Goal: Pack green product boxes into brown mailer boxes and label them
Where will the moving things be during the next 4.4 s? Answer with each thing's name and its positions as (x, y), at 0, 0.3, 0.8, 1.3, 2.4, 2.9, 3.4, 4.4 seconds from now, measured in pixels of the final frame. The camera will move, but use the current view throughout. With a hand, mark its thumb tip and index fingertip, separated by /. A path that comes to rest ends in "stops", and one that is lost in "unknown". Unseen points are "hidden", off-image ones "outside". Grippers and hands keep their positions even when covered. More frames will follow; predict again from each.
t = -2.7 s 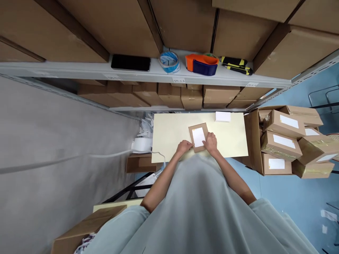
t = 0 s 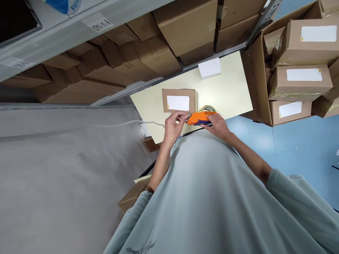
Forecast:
brown mailer box with white label: (179, 101) (179, 101) (179, 101) (179, 101) hidden (177, 100) (180, 103) (183, 109)
orange and blue tape dispenser: (202, 118) (209, 121) (216, 108) (212, 102) (206, 105) (203, 114) (218, 103) (211, 118)
right hand: (199, 125)/(204, 121) (208, 127)/(212, 123) (216, 114)/(217, 113) (213, 107)/(214, 106) (211, 107)/(209, 107) (207, 114)/(205, 115) (221, 105)/(219, 104) (215, 116)/(214, 117)

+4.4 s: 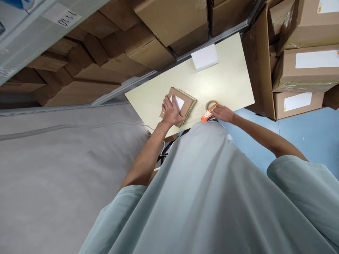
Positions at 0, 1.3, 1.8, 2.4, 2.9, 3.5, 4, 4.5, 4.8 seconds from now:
brown mailer box with white label: (179, 107) hidden (171, 99) (182, 104) (181, 107) (178, 111) (178, 111) (178, 111) (181, 109)
orange and blue tape dispenser: (209, 113) (198, 94) (195, 110) (215, 101) (209, 100) (139, 17) outside outside outside
right hand: (213, 112)/(212, 112) (202, 98)/(199, 95) (199, 111)/(193, 110) (217, 105)/(216, 102) (206, 102)/(208, 100) (160, 46)/(169, 39) outside (182, 75)/(180, 69) (195, 94)/(188, 88)

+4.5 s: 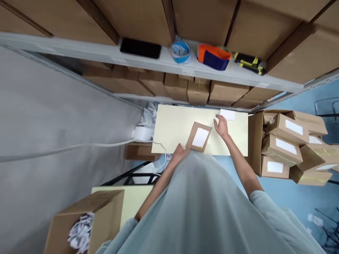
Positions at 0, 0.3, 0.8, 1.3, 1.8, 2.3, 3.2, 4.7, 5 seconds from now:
brown mailer box with white label: (199, 137) (199, 138) (205, 132) stops
left hand: (190, 149)/(187, 146) (200, 154)/(196, 155) (191, 139)/(190, 136) (195, 135)/(194, 131) (194, 137)/(194, 130) (201, 138)/(203, 135) (198, 136)/(200, 133) (205, 145)/(204, 133) (203, 145)/(202, 132)
right hand: (215, 120)/(214, 116) (213, 133)/(209, 127) (218, 128)/(217, 128) (213, 140)/(212, 142) (200, 146)/(202, 144) (205, 146)/(205, 149) (202, 133)/(199, 132) (205, 141)/(203, 132) (209, 140)/(210, 131)

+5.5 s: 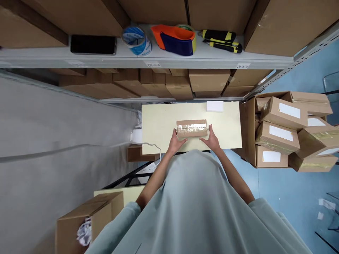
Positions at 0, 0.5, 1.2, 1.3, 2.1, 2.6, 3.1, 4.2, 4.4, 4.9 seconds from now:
brown mailer box with white label: (192, 128) (199, 135) (217, 153) (224, 157) (291, 147) outside outside hidden hidden hidden
left hand: (189, 138)/(176, 128) (187, 137)/(180, 130) (202, 160)/(202, 150) (205, 163)/(206, 154) (268, 149)/(268, 139) outside (321, 140)/(323, 133) (157, 239)/(161, 229) outside outside
right hand: (200, 137)/(210, 124) (215, 130)/(216, 128) (231, 169)/(237, 159) (234, 176)/(239, 166) (299, 169)/(296, 159) outside unknown

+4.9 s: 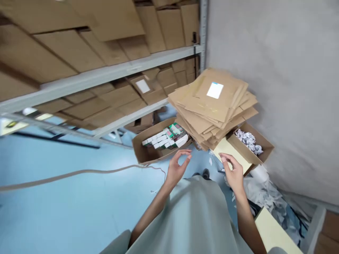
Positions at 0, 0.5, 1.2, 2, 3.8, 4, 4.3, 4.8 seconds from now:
green product box: (145, 143) (145, 143) (145, 143) (145, 143) (145, 155) (139, 152) (124, 135) (137, 144)
left hand: (191, 154)/(190, 156) (164, 166)/(165, 169) (96, 159)/(100, 162) (98, 139)/(100, 141) (142, 159)/(141, 155) (135, 156)/(132, 150) (112, 141)/(108, 132) (115, 149)/(119, 133)
right hand: (223, 158)/(219, 156) (190, 153)/(187, 154) (109, 151)/(114, 152) (102, 134)/(106, 135) (150, 152)/(158, 152) (147, 144)/(154, 146) (126, 127)/(137, 129) (140, 143)/(156, 144)

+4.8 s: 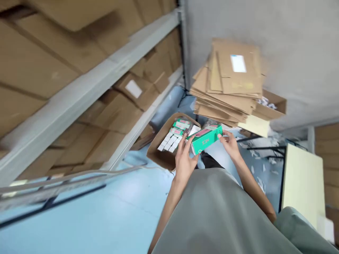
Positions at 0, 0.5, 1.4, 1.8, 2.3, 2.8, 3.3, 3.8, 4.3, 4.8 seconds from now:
green product box: (207, 140) (290, 171) outside outside outside outside outside outside outside outside
left hand: (197, 151)/(195, 136) (267, 184)/(290, 172) (333, 183)/(321, 172) outside outside outside/(334, 179) outside/(336, 182) outside outside/(332, 178) outside/(331, 180)
right hand: (218, 135)/(220, 132) (288, 171)/(279, 171) outside/(325, 202) (325, 177)/(319, 184) outside/(336, 181) outside outside outside outside outside

